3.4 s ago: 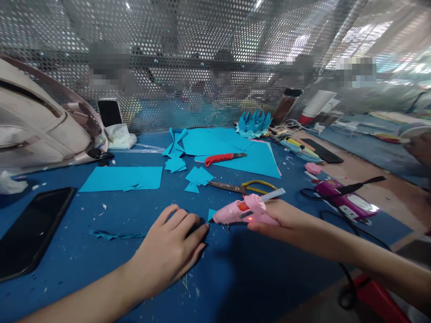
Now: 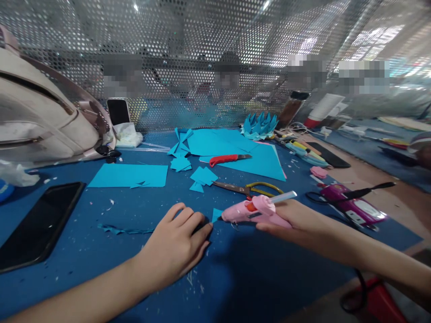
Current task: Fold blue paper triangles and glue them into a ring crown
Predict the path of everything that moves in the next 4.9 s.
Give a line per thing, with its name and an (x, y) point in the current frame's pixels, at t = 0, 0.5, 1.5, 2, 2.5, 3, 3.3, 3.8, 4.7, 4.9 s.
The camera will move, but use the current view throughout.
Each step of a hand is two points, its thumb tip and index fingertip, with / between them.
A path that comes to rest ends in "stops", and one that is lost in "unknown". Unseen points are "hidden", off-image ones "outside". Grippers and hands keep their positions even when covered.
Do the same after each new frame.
pink hot glue gun: (254, 211) (254, 211) (273, 179) (279, 169) stops
small folded blue paper triangle: (216, 214) (216, 214) (216, 214) (216, 214) (216, 214) (216, 216) (218, 218) (207, 210) stops
zigzag strip of blue paper triangles: (134, 231) (134, 231) (134, 231) (134, 231) (134, 231) (134, 231) (185, 229) (117, 229) (127, 218) (128, 218)
left hand: (208, 239)/(215, 227) (208, 238)/(214, 225) (207, 239)/(214, 227) (207, 238)/(214, 226) (207, 240)/(215, 229) (206, 238)/(214, 229) (187, 223)/(188, 218) (190, 222)/(189, 224) (185, 212)/(187, 219) (186, 212)/(187, 219)

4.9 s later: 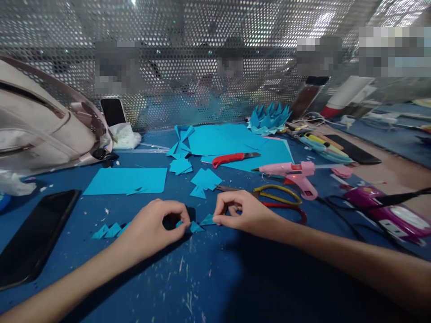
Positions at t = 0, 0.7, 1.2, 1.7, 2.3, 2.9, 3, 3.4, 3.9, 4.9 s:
small folded blue paper triangle: (208, 220) (208, 222) (206, 224) (207, 224) (206, 225) (206, 226) (205, 226) (206, 226) (205, 226) (210, 236)
zigzag strip of blue paper triangles: (122, 230) (118, 232) (124, 233) (125, 233) (126, 231) (129, 228) (129, 228) (129, 227) (130, 227) (134, 226)
left hand: (184, 224)/(185, 233) (186, 221)/(189, 231) (189, 223)/(193, 230) (190, 219)/(192, 228) (192, 219)/(192, 228) (191, 219)/(193, 228) (191, 219)/(192, 228) (191, 219)/(194, 228) (191, 220)/(193, 227) (191, 227)/(197, 234)
right hand: (212, 220)/(219, 220) (211, 222)/(216, 222) (210, 224)/(214, 224) (210, 225)/(216, 226) (209, 225)/(214, 228) (208, 227)/(214, 227) (207, 227)/(214, 228) (208, 226)/(214, 229) (208, 227)/(213, 228) (207, 231)/(210, 232)

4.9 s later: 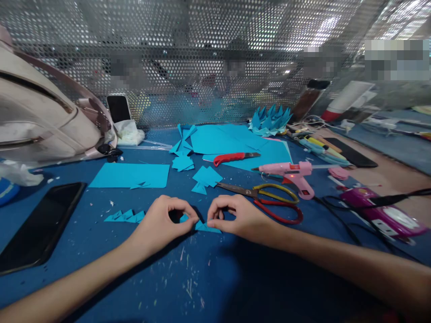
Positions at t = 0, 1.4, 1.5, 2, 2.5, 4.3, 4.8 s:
zigzag strip of blue paper triangles: (138, 217) (140, 215) (140, 215) (141, 213) (141, 213) (164, 213) (165, 214)
right hand: (208, 224)/(210, 225) (208, 225)/(209, 225) (207, 226)/(209, 225) (208, 225)/(208, 225) (209, 225)/(208, 225) (212, 219)/(212, 222) (213, 219)/(208, 216)

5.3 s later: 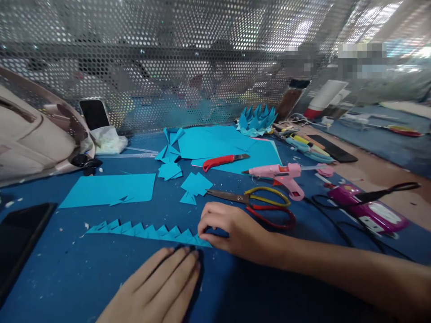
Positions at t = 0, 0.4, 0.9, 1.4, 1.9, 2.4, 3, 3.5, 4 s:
small folded blue paper triangle: (204, 242) (200, 237) stops
left hand: (181, 305)/(197, 281) (182, 271)/(194, 254) (188, 271)/(196, 250) (190, 276)/(197, 250) (191, 277)/(197, 250) (190, 277)/(197, 251) (194, 280)/(198, 251) stops
right hand: (202, 236)/(202, 239) (201, 234)/(203, 238) (201, 244)/(203, 240) (203, 240)/(206, 245) (202, 240)/(206, 245) (202, 241)/(207, 246) (202, 241)/(202, 244) (204, 243)/(207, 247) (203, 242)/(212, 247)

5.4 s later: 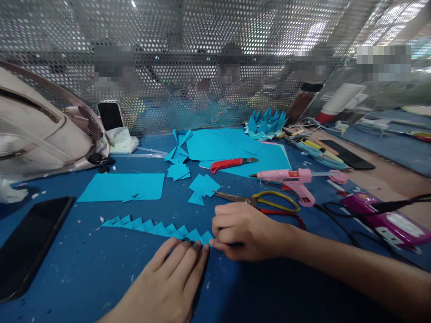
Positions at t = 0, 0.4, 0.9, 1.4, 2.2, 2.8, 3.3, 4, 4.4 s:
left hand: (204, 279)/(210, 250) (206, 281)/(210, 250) (204, 280)/(210, 248) (204, 281)/(210, 249) (203, 280)/(211, 248) (204, 279)/(210, 249) (202, 283)/(212, 249) (198, 291)/(210, 253) (196, 294)/(209, 254)
right hand: (215, 244)/(226, 249) (214, 244)/(227, 249) (214, 244)/(225, 248) (215, 244)/(229, 247) (216, 243)/(225, 247) (216, 244)/(226, 247) (213, 232)/(225, 237) (221, 171)/(214, 167) (217, 171)/(219, 163)

